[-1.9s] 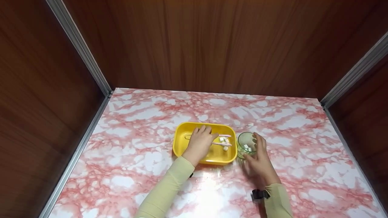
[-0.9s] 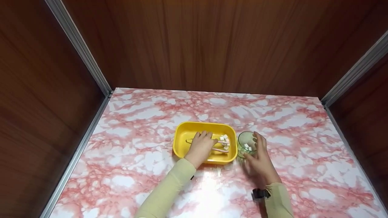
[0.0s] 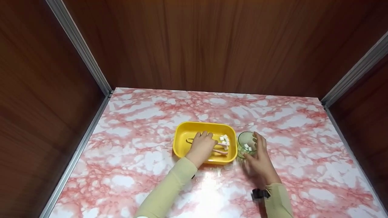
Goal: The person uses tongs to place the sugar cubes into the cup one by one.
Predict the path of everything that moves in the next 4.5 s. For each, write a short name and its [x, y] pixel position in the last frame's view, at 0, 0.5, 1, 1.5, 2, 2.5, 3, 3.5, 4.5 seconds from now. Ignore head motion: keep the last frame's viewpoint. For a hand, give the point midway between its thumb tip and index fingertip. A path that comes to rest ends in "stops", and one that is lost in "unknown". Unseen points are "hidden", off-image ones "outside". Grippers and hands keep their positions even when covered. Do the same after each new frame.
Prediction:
pink-tipped tongs: [213, 146] [215, 146] [216, 146] [216, 147] [217, 148] [217, 147] [216, 147] [214, 146] [216, 138]
white sugar cube: [226, 148] [226, 148] [226, 148] [226, 148] [227, 151] [227, 151] [227, 150] [226, 148] [231, 138]
left hand: [216, 144] [217, 143] [217, 143] [218, 144] [218, 145] [218, 146] [217, 146] [215, 144] [218, 136]

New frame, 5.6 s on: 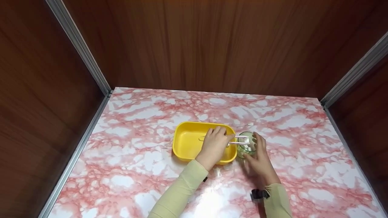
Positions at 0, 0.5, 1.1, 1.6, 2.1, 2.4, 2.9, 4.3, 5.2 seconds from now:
pink-tipped tongs: [231, 140] [231, 140] [231, 141] [230, 141] [223, 137] [222, 138] [217, 137] [208, 136] [209, 134]
left hand: [233, 137] [233, 138] [234, 139] [232, 140] [225, 135] [225, 135] [220, 134] [212, 134] [212, 132]

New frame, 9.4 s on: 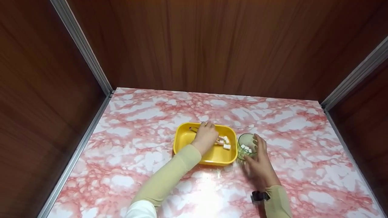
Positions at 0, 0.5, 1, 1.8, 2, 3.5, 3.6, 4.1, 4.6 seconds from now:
pink-tipped tongs: [213, 137] [214, 137] [213, 136] [211, 136] [212, 135] [226, 137] [227, 137] [231, 139] [232, 141]
white sugar cube: [221, 142] [222, 141] [223, 140] [224, 138] [226, 136] [242, 138] [243, 138] [247, 141] [248, 142]
left hand: [215, 133] [215, 134] [214, 135] [213, 134] [214, 133] [227, 136] [227, 136] [232, 138] [232, 138]

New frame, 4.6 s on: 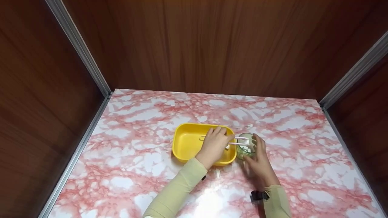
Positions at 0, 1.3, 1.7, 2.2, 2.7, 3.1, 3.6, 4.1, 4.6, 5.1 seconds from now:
pink-tipped tongs: [230, 140] [231, 141] [230, 138] [225, 137] [222, 135] [219, 134] [216, 134] [215, 135] [214, 137] [215, 139]
left hand: [231, 138] [234, 140] [232, 136] [227, 134] [226, 133] [223, 132] [220, 132] [218, 133] [217, 136] [218, 140]

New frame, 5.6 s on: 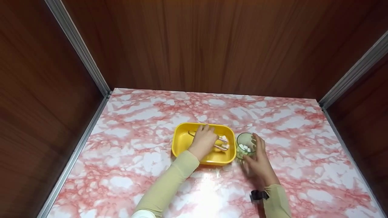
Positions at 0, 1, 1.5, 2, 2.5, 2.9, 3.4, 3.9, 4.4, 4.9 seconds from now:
white sugar cube: [224, 145] [224, 145] [224, 145] [224, 145] [223, 146] [223, 147] [224, 145] [224, 144] [225, 141] [225, 137]

